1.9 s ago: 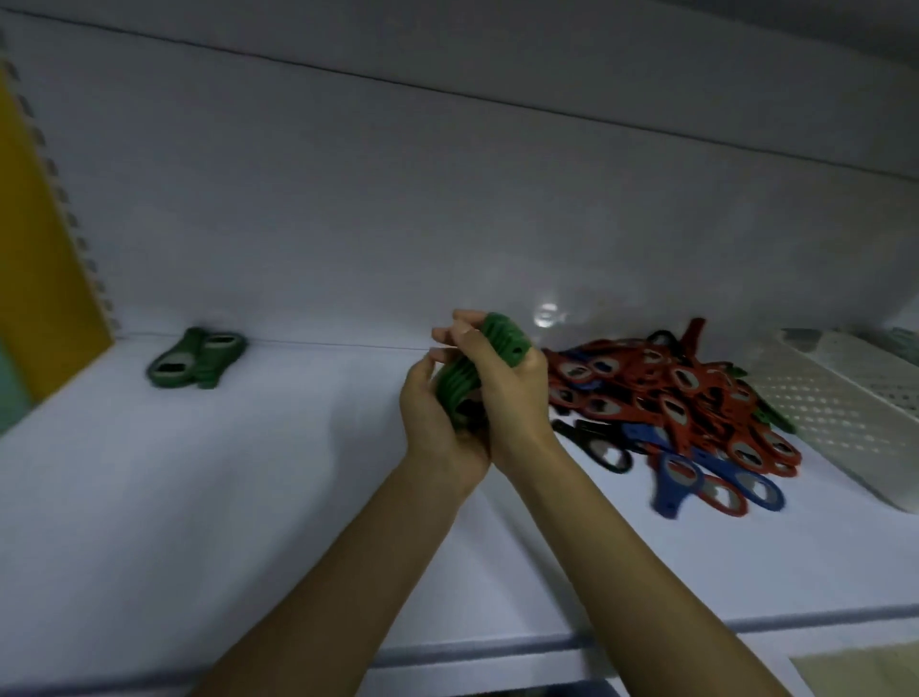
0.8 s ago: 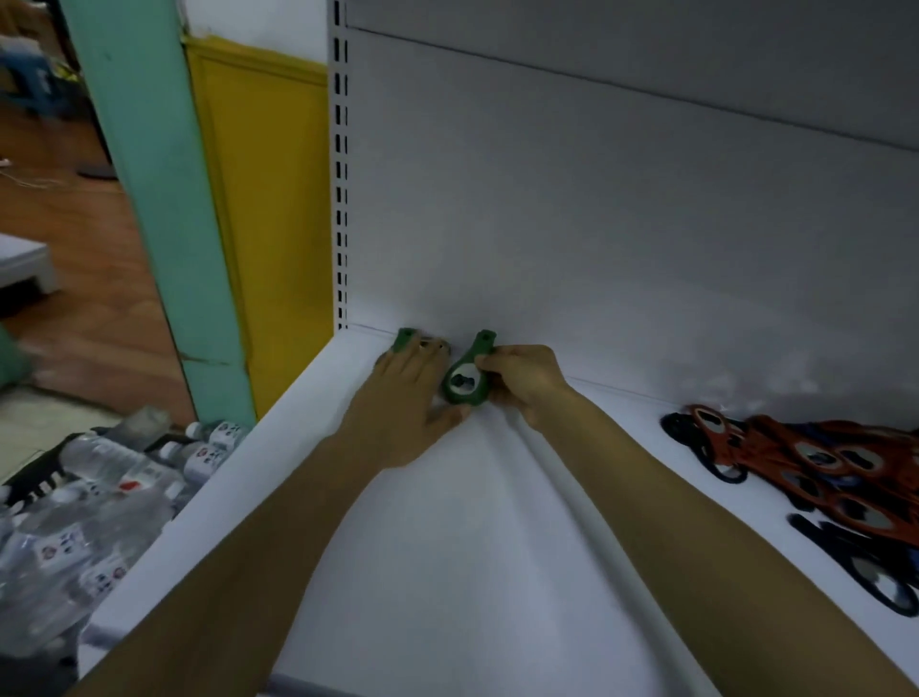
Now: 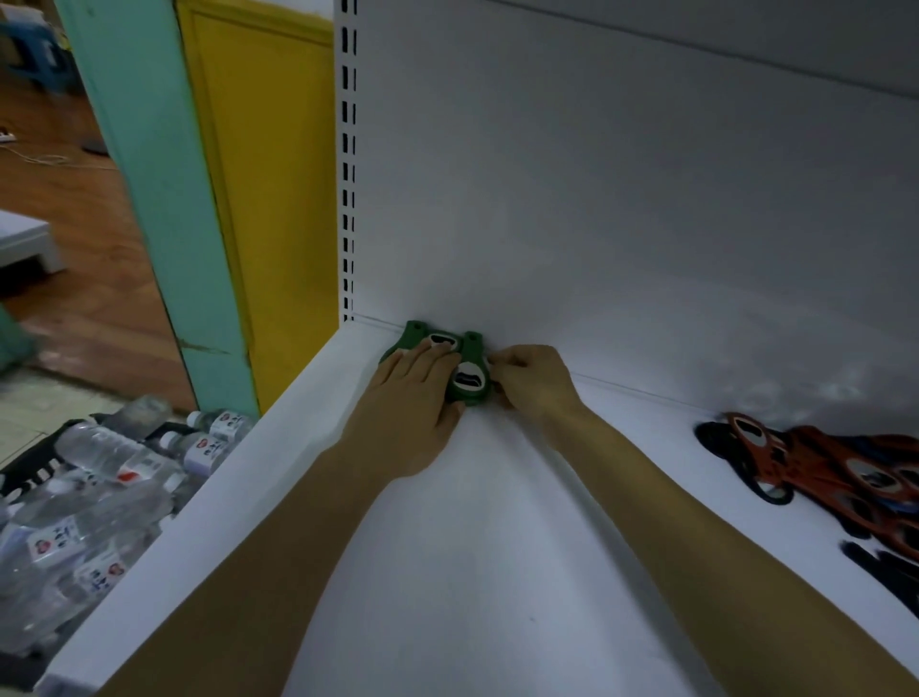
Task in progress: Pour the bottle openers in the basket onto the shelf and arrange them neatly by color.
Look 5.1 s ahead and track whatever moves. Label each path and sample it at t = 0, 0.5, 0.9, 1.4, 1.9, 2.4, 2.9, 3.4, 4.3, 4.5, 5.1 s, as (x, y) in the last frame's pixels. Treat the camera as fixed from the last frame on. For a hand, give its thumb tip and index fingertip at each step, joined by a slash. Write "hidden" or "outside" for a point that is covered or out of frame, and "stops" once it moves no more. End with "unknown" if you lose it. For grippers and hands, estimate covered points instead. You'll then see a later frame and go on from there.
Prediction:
pile of mostly red bottle openers: (847, 481) (847, 481) (847, 481) (847, 481) (847, 481) (847, 481) (847, 481) (847, 481) (854, 501) (892, 511) outside
left hand: (461, 399)/(451, 360) (460, 397)/(453, 372) (464, 397)/(457, 374) (464, 398)/(452, 370) (457, 397)/(450, 369) (489, 421)/(496, 368) outside outside outside outside outside
right hand: (493, 367)/(486, 374) (488, 379)/(484, 354) (491, 376)/(488, 349) (509, 387)/(496, 378) (500, 373)/(492, 348) (620, 440)/(613, 397) outside outside outside outside outside

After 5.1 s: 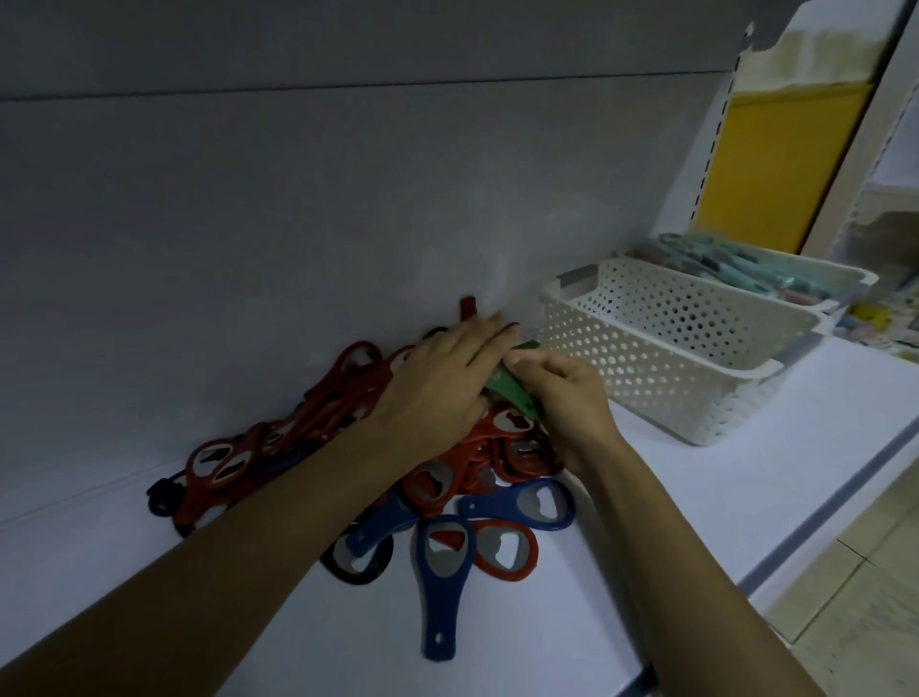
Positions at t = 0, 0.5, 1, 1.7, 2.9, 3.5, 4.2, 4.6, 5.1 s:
stack of green bottle openers: (510, 385) (439, 341) (434, 354) (436, 359) (454, 370) (433, 363) (430, 361) (437, 361) (443, 357)
left hand: (477, 396)/(507, 326) (451, 350)/(471, 340) (427, 334)/(463, 345) (450, 344)/(465, 343) (482, 349)/(484, 352) (436, 349)/(460, 347) (450, 347)/(461, 344) (459, 348)/(468, 349) (445, 343)/(457, 334)
right hand: (510, 359)/(502, 361) (531, 394)/(505, 351) (522, 316)/(502, 311) (521, 353)/(504, 342) (467, 343)/(491, 358) (523, 329)/(521, 338) (541, 367)/(551, 379) (525, 376)/(529, 388) (466, 341)/(475, 353)

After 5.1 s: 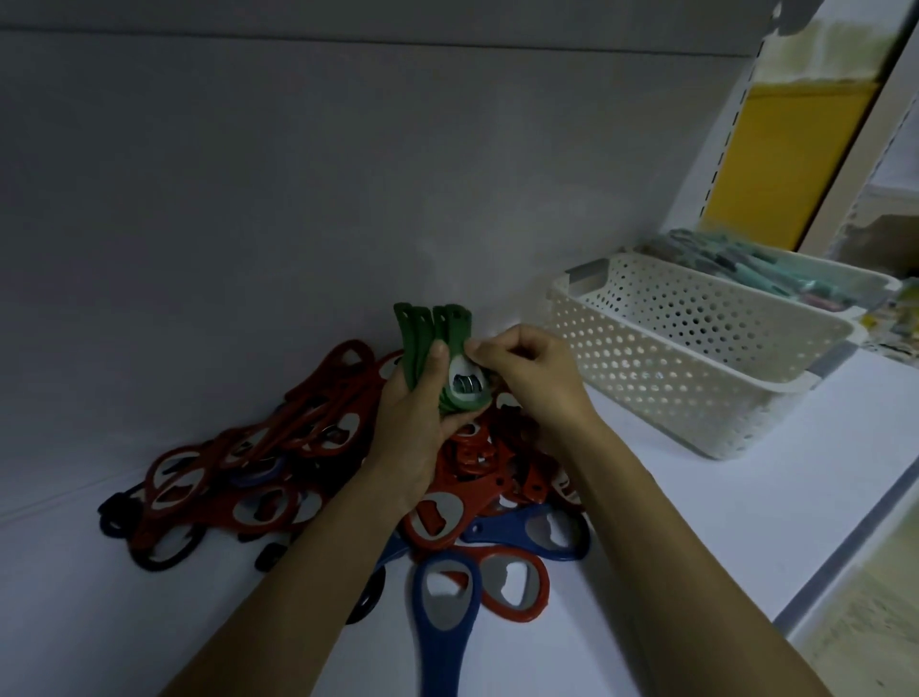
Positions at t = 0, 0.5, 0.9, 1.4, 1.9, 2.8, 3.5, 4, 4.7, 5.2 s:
stack of green bottle openers: (444, 359) (484, 323) (360, 452) (248, 558) (129, 584) (46, 591) (140, 548) (170, 564) outside outside
pile of mostly red bottle openers: (359, 453) (359, 453) (359, 453) (359, 453) (359, 453) (423, 435) (441, 418) (469, 390) stops
green bottle opener: hidden (619, 474) (619, 474) (594, 478) (204, 604) hidden hidden hidden hidden hidden
left hand: (447, 343)/(459, 333) (492, 359)/(516, 319) (383, 482)/(390, 461) (288, 581)/(290, 573) (195, 558)/(228, 510) (84, 564)/(173, 493) (218, 544)/(216, 516) (116, 526)/(213, 509) outside outside
right hand: (470, 342)/(479, 356) (446, 314)/(451, 331) (446, 356)/(422, 377) (593, 468)/(605, 438) (223, 546)/(201, 543) (241, 504)/(264, 426) (306, 415)/(348, 395) (131, 529)/(137, 557) outside outside

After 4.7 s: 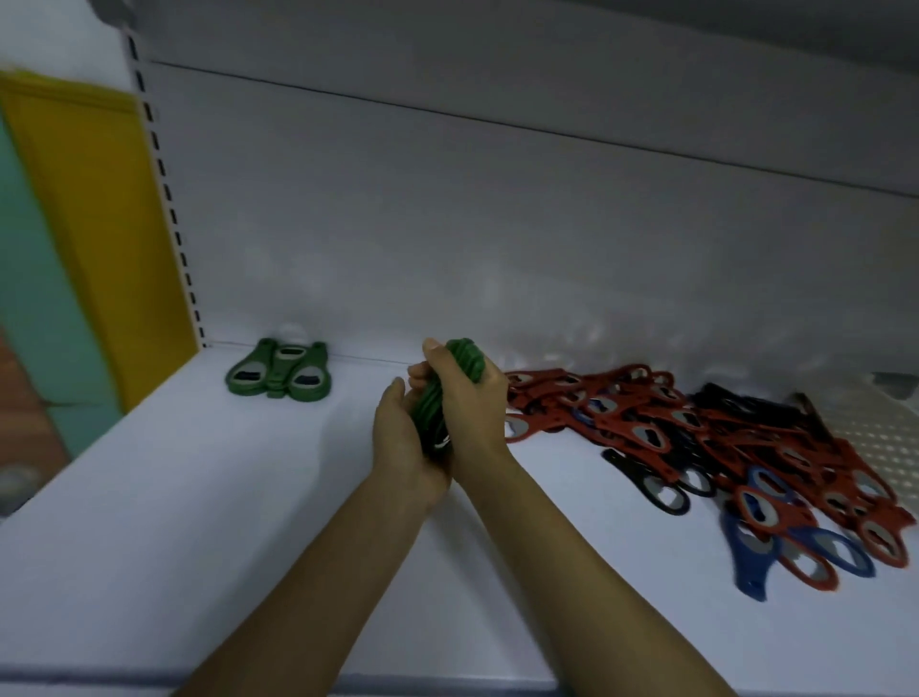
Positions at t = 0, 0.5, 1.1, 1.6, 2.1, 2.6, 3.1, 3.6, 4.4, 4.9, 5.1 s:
stack of green bottle openers: (447, 391) (398, 385) (367, 362) (338, 372) stops
left hand: (412, 379)/(454, 370) (391, 376)/(388, 378) (309, 376)/(304, 362) (304, 374)/(302, 356) (313, 377)/(299, 352) (310, 379)/(301, 351) (298, 367)/(299, 356) (506, 418)/(510, 378) (536, 395)/(538, 388) (540, 383)/(550, 381) (580, 402)/(566, 402)
right hand: (423, 345)/(423, 360) (419, 350)/(429, 352) (367, 344)/(381, 370) (356, 352)/(353, 372) (359, 382)/(350, 388) (362, 375)/(361, 376) (377, 372)/(376, 362) (521, 422)/(506, 402) (619, 420)/(626, 402) (619, 390)/(613, 382) (571, 410)/(570, 415)

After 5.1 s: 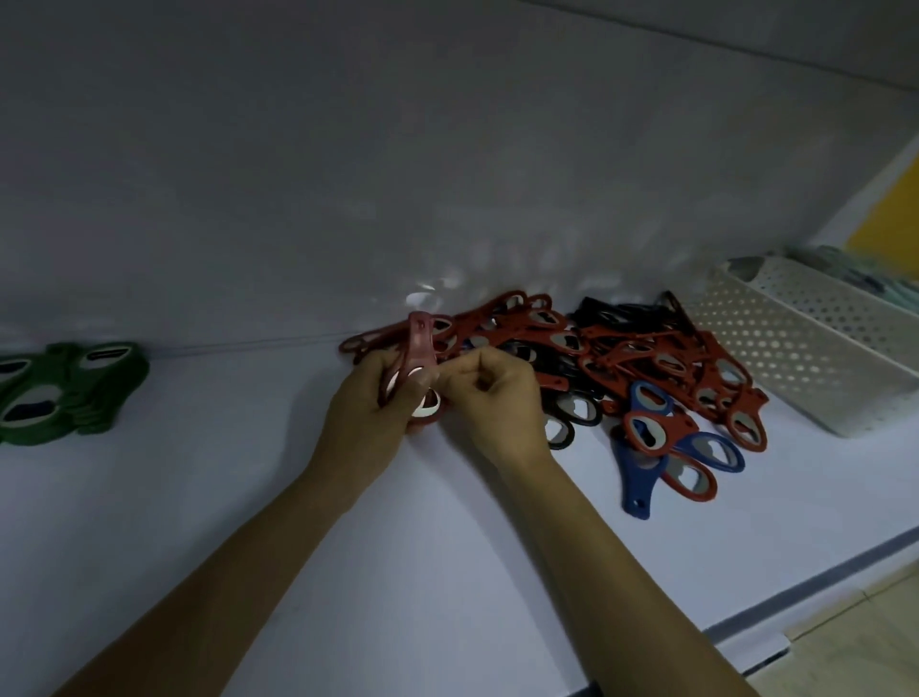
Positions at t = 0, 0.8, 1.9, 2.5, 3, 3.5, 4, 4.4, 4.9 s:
stack of red bottle openers: (416, 371) (402, 368) (411, 372) (391, 370) (387, 362) (381, 353) (392, 356) (367, 353) (399, 363)
left hand: (443, 362)/(428, 363) (416, 367)/(407, 339) (440, 390)/(438, 353) (400, 343)/(426, 360) (400, 343)/(416, 334) (381, 339)/(402, 333) (404, 355)/(413, 340) (373, 336)/(390, 314) (426, 398)/(432, 360)
right hand: (438, 370)/(436, 377) (473, 360)/(469, 362) (501, 380)/(504, 360) (492, 341)/(485, 337) (463, 379)/(420, 362) (461, 371)/(443, 352) (455, 354)/(444, 342) (424, 368)/(414, 359) (385, 352)/(394, 342)

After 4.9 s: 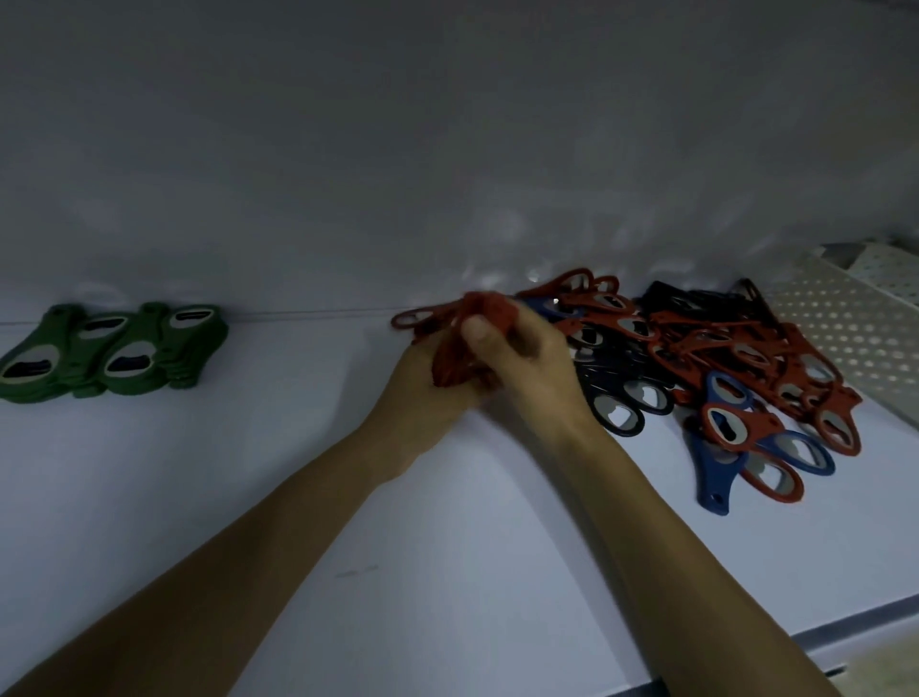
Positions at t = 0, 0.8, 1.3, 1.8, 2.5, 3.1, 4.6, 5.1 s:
stack of red bottle openers: (470, 338) (461, 344) (148, 450) outside outside outside outside outside
red bottle opener: hidden hidden hidden hidden hidden hidden (439, 310) (455, 302)
left hand: (494, 375)/(503, 336) (504, 363)/(503, 350) (161, 471)/(152, 412) outside outside outside (404, 315)/(408, 291) (483, 334)/(462, 265)
right hand: (459, 325)/(464, 316) (422, 332)/(413, 355) (89, 390)/(100, 421) outside outside/(45, 475) outside (437, 348)/(432, 333) (487, 290)/(447, 309)

